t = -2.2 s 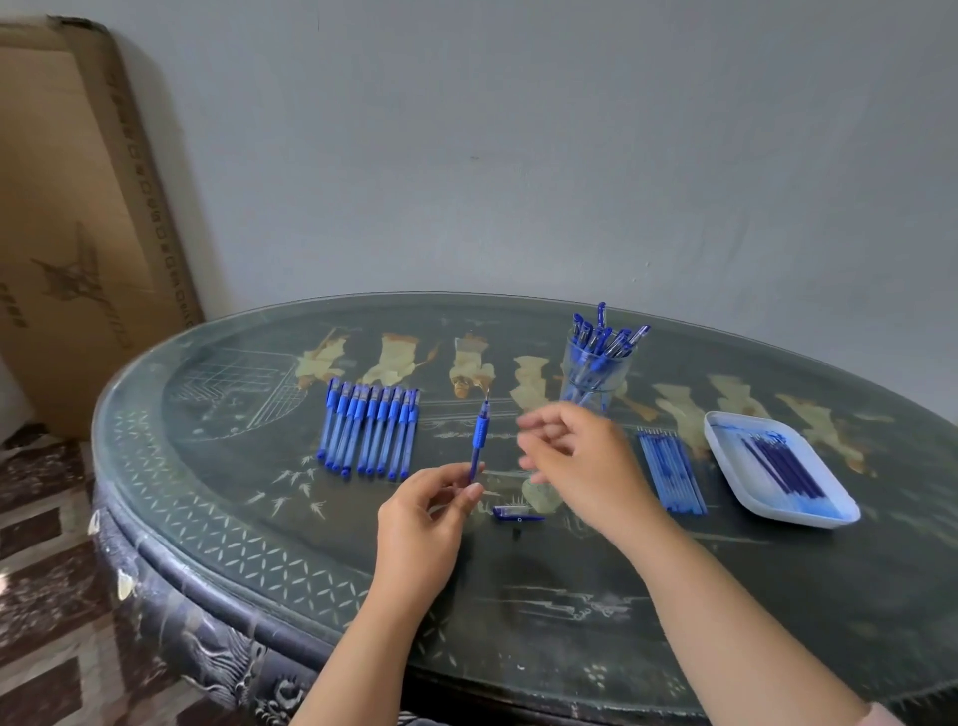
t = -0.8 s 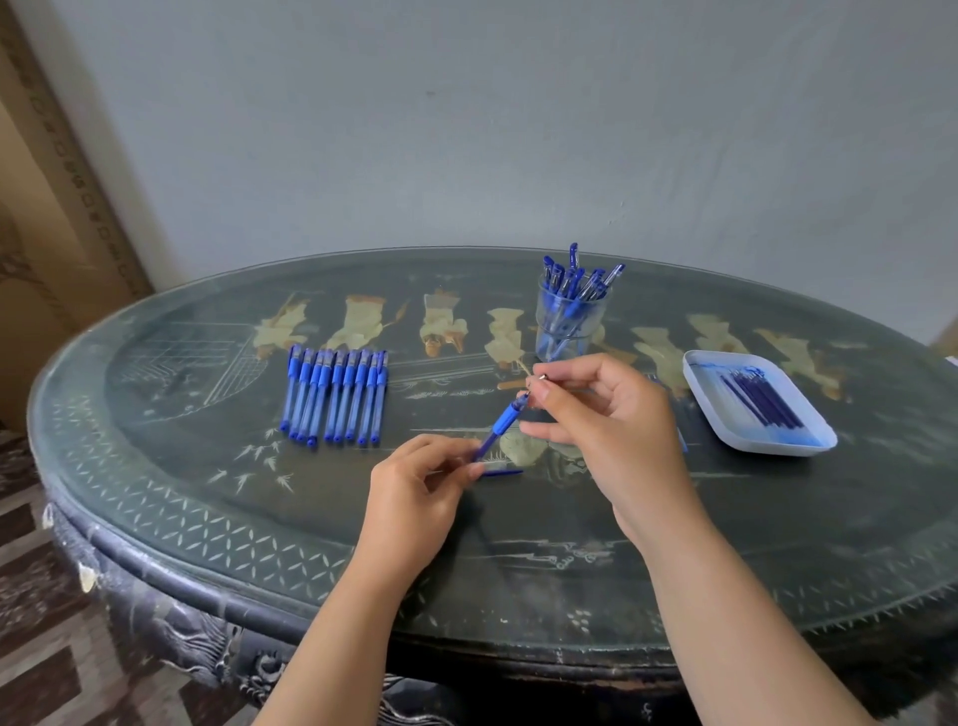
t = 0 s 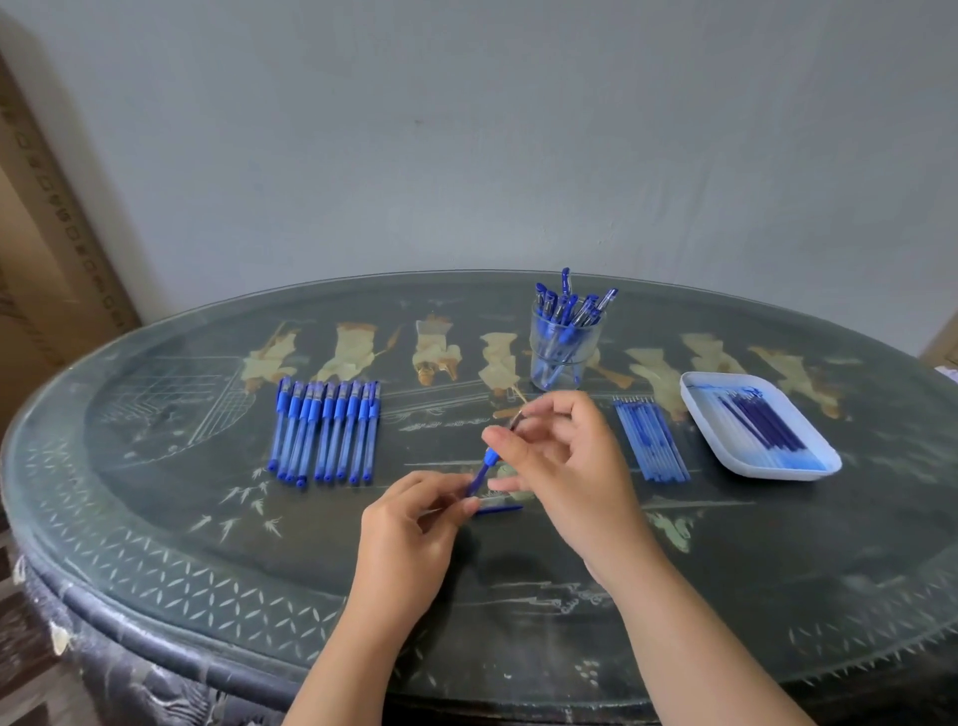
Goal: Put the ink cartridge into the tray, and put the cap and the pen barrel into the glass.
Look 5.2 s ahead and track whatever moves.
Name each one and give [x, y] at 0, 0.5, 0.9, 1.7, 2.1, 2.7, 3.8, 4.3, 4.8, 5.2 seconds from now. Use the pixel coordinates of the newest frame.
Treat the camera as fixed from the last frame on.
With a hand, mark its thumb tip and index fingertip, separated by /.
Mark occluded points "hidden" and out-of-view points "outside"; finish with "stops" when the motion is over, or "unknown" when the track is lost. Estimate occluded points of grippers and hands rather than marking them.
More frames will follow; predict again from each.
blue ballpoint pen: [489, 460] [482, 448] [480, 452] [479, 456] [478, 457] [479, 457] [460, 434] [490, 453] stops
blue pen cap: [498, 506] [498, 506] [498, 506] [498, 506] [498, 506] [498, 506] [496, 501] [543, 386] [518, 411] [518, 413]
small metal pen tip: [515, 422] [498, 410] [497, 415] [499, 418] [500, 418] [500, 417] [470, 396] [514, 418] hidden hidden
left hand: [470, 508]/[478, 486] [466, 506]/[473, 482] [465, 507]/[473, 483] [461, 509]/[467, 490] [458, 509]/[464, 490] [460, 508]/[465, 489] [451, 493]/[457, 473] [462, 508]/[474, 487] [463, 513]/[473, 494] [462, 514]/[472, 497]
right hand: [492, 435]/[514, 413] [496, 424]/[484, 402] [499, 424]/[487, 417] [495, 426]/[495, 436] [495, 426]/[498, 439] [495, 426]/[498, 438] [486, 498]/[474, 488] [537, 391]/[556, 381] [498, 429]/[521, 412] [497, 428]/[521, 416]

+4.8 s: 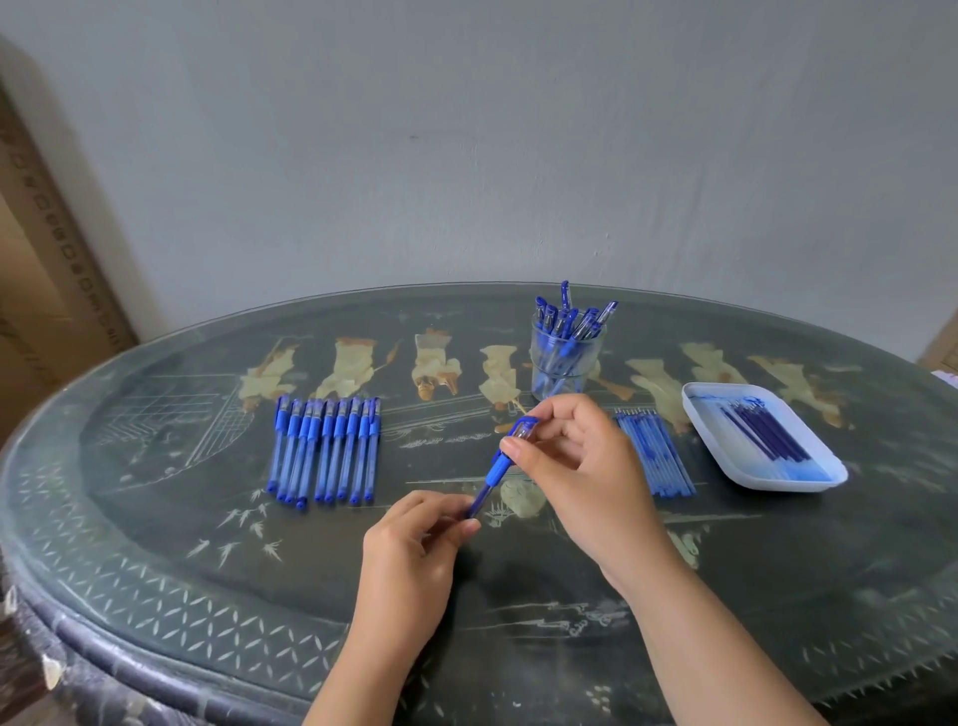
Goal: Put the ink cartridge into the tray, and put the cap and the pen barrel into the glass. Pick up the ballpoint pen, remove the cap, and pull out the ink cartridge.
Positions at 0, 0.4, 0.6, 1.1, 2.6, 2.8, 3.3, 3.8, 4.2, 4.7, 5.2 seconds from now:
blue ballpoint pen: [373, 452] [373, 452] [373, 452] [373, 452] [373, 452] [373, 452] [371, 432] [416, 420] [526, 540] [541, 562] [557, 546]
blue pen cap: hidden hidden hidden hidden hidden hidden hidden [354, 395] [476, 553] [517, 584] [519, 557]
left hand: [467, 532]/[477, 514] [467, 534]/[477, 517] [466, 534]/[476, 516] [468, 523]/[474, 509] [257, 443]/[264, 428] [253, 443]/[261, 430] [253, 442]/[260, 428] [303, 457]/[295, 417] [477, 551]/[490, 531] [512, 574]/[522, 564] [472, 535]/[483, 574]
right hand: [502, 447]/[525, 430] [501, 447]/[525, 434] [502, 448]/[524, 435] [499, 450]/[516, 430] [514, 313]/[510, 315] [395, 429]/[393, 447] [369, 446]/[381, 455] [434, 445]/[440, 448] [548, 561]/[540, 547] [549, 563]/[536, 564] [574, 550]/[562, 550]

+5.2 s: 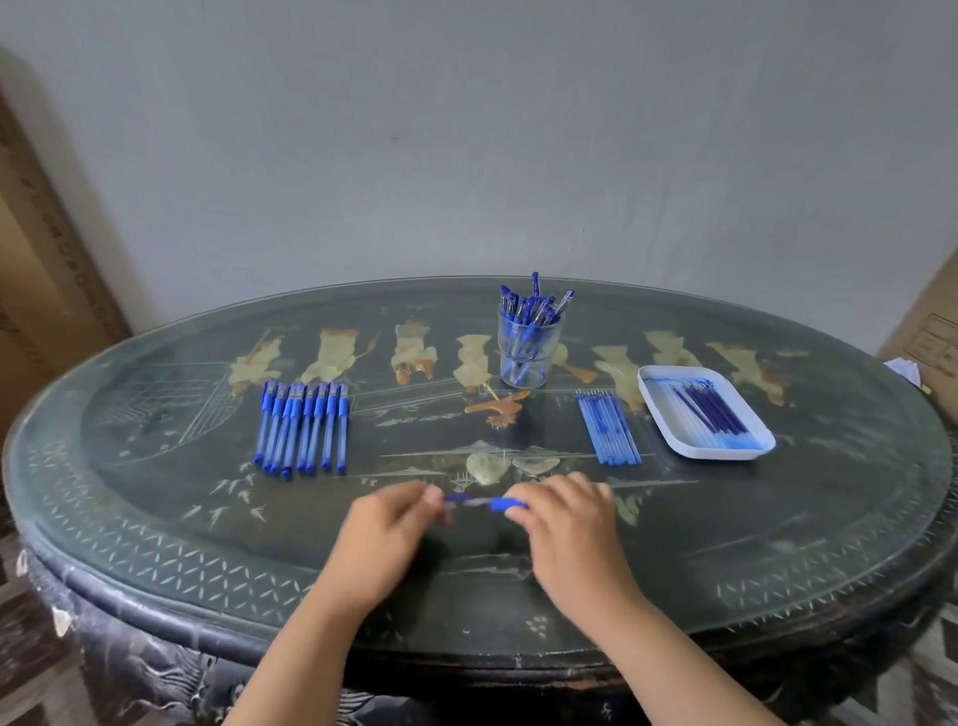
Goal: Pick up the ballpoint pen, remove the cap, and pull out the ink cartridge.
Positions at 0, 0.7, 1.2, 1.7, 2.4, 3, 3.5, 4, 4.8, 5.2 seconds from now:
blue ballpoint pen: [509, 504] [520, 496] [516, 500] [519, 497] [518, 495] [518, 494] [522, 488] [523, 488] [488, 495] [486, 500]
light blue ink cartridge: hidden hidden hidden hidden hidden hidden hidden hidden [493, 432] [528, 400]
small metal pen tip: hidden [488, 491] [485, 495] [485, 490] [484, 489] [484, 486] [432, 491] hidden hidden hidden
left hand: [433, 495]/[441, 527] [444, 506]/[450, 484] [484, 512]/[485, 497] [493, 501]/[482, 483] [505, 509]/[491, 472] [481, 489]/[480, 495] [423, 502]/[435, 496] [443, 514]/[444, 497] [501, 515]/[486, 500] [498, 519]/[485, 505]
right hand: [521, 506]/[514, 509] [528, 502]/[519, 499] [521, 504]/[510, 497] [522, 503]/[510, 493] [521, 500]/[510, 490] [521, 499]/[510, 490] [530, 494]/[518, 487] [528, 497]/[516, 488] [491, 451]/[489, 438] [539, 365]/[535, 371]

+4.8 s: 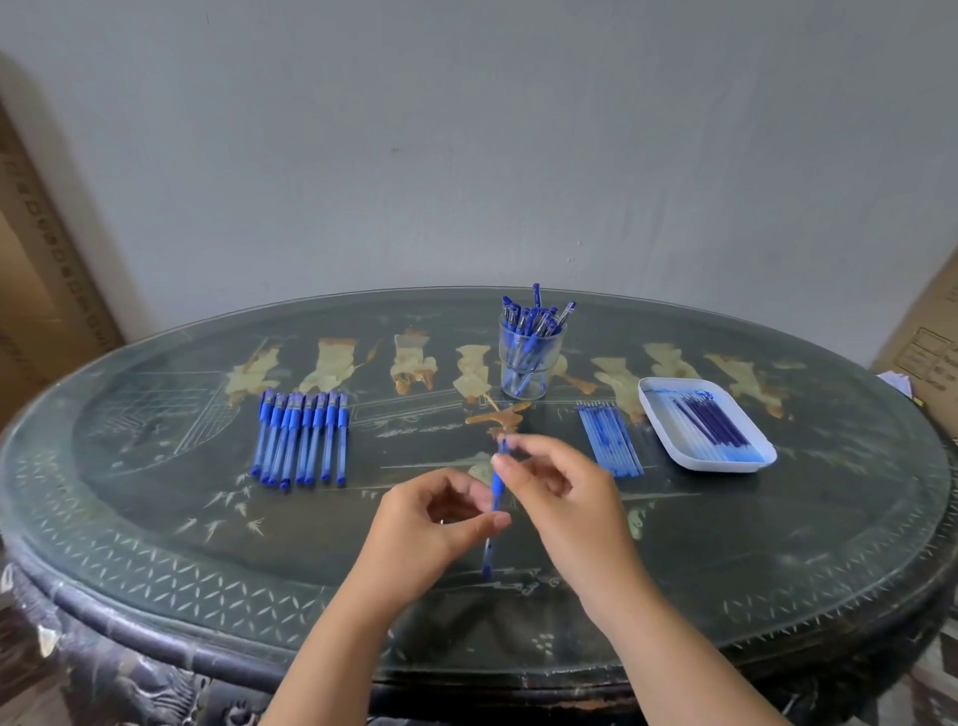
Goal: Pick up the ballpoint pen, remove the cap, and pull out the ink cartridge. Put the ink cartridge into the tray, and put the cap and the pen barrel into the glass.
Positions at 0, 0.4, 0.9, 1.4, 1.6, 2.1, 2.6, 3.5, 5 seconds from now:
blue ballpoint pen: [494, 509] [493, 514] [448, 473] [404, 437] [406, 440] [412, 445] [414, 444] [416, 445] [419, 477]
light blue ink cartridge: [501, 445] [538, 413] [609, 332] [588, 423] [585, 434] [587, 441] [587, 441] [587, 441] hidden
dark blue ink cartridge: hidden hidden hidden hidden hidden hidden hidden [691, 414] [467, 355]
left hand: [507, 528]/[490, 513] [503, 533]/[490, 518] [459, 489]/[449, 473] [411, 443]/[405, 431] [413, 446]/[406, 434] [418, 448]/[411, 439] [421, 450]/[413, 440] [422, 453]/[416, 441] [422, 492]/[422, 479]
right hand: [497, 464]/[495, 450] [546, 376]/[541, 382] [625, 314]/[623, 296] [581, 408]/[585, 397] [576, 417]/[588, 395] [579, 417]/[589, 395] [718, 432]/[709, 442] [717, 432]/[717, 436] [457, 375]/[448, 371]

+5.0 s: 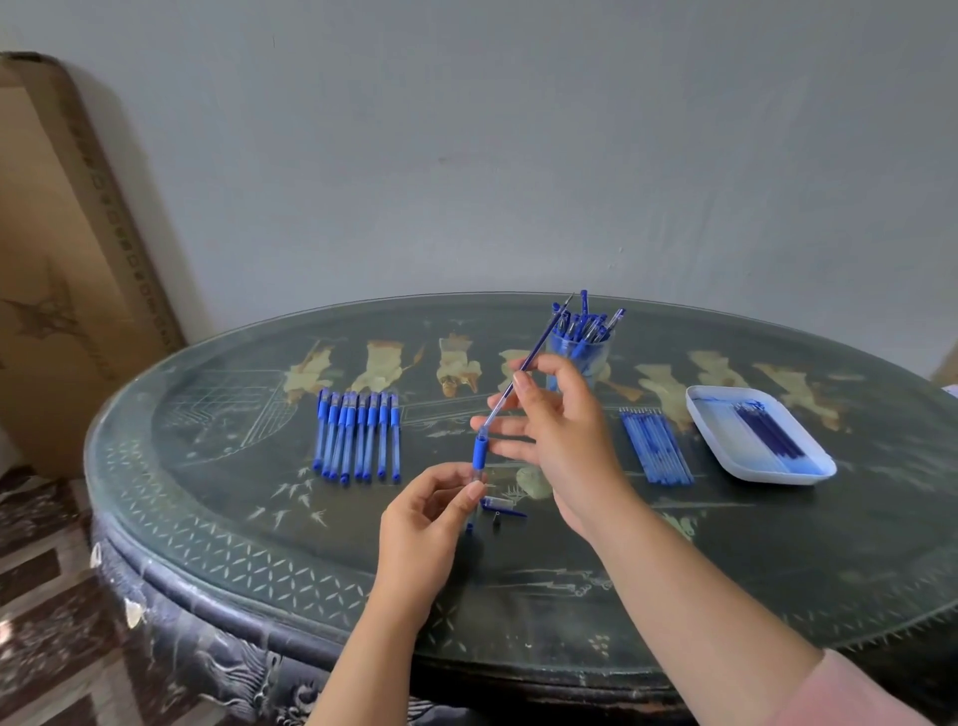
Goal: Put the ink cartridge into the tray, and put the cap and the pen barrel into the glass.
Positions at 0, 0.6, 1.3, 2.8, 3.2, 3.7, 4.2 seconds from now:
dark blue ink cartridge: [528, 359] [487, 370] [478, 418] hidden hidden hidden hidden
small metal pen tip: [495, 522] [495, 522] [493, 520] [505, 425] [502, 427] [505, 428] [496, 433]
right hand: [519, 378]/[510, 374] [483, 403]/[476, 405] [491, 514]/[494, 501] [482, 431]/[503, 431] [490, 432]/[498, 424] [487, 433]/[501, 431] [495, 426]/[479, 419]

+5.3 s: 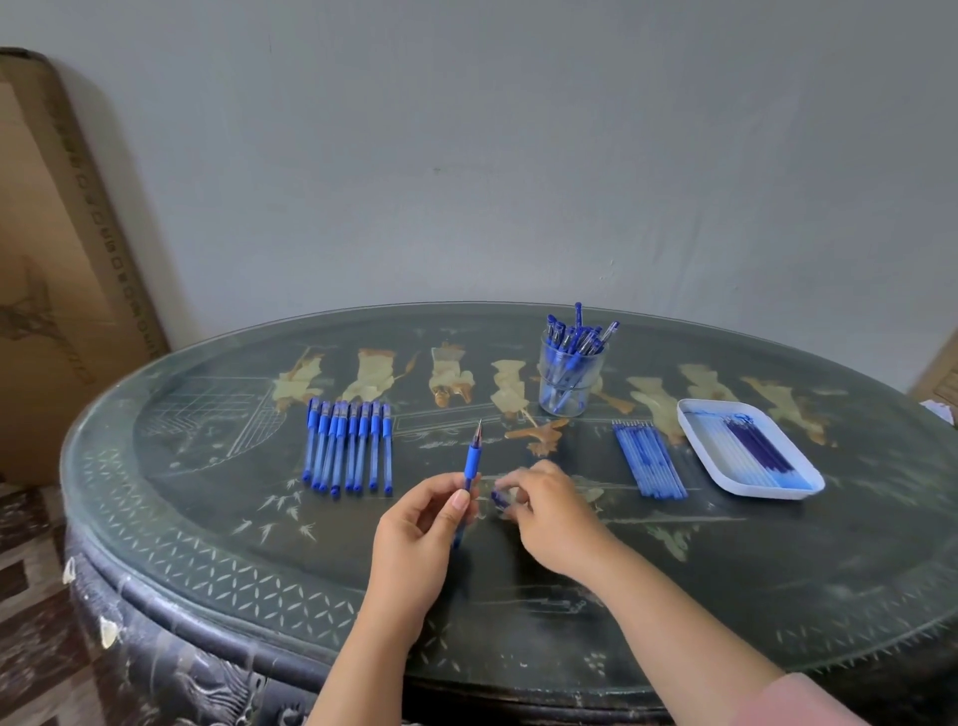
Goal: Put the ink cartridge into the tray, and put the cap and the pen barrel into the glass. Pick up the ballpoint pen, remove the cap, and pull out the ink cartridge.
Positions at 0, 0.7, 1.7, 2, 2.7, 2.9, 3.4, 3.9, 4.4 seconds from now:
blue ballpoint pen: [470, 473] [476, 475] [486, 463] [601, 334] [580, 336] [580, 348] hidden hidden hidden
blue pen cap: [506, 497] [491, 417] [505, 426] [644, 302] [586, 303] hidden hidden hidden hidden
blue ballpoint pen: [388, 448] [388, 448] [388, 448] [388, 448] [388, 448] [388, 448] [388, 448] [374, 431] [394, 424]
left hand: [461, 500]/[474, 486] [466, 502]/[478, 488] [468, 495]/[478, 475] [404, 440]/[408, 426] [289, 430]/[299, 424] stops
right hand: [504, 504]/[492, 484] [479, 429]/[489, 424] [496, 442]/[501, 439] [633, 316]/[640, 313] [593, 306]/[596, 304] [592, 315]/[591, 328] [476, 363]/[469, 371] [385, 453]/[397, 476] [415, 454]/[427, 458]

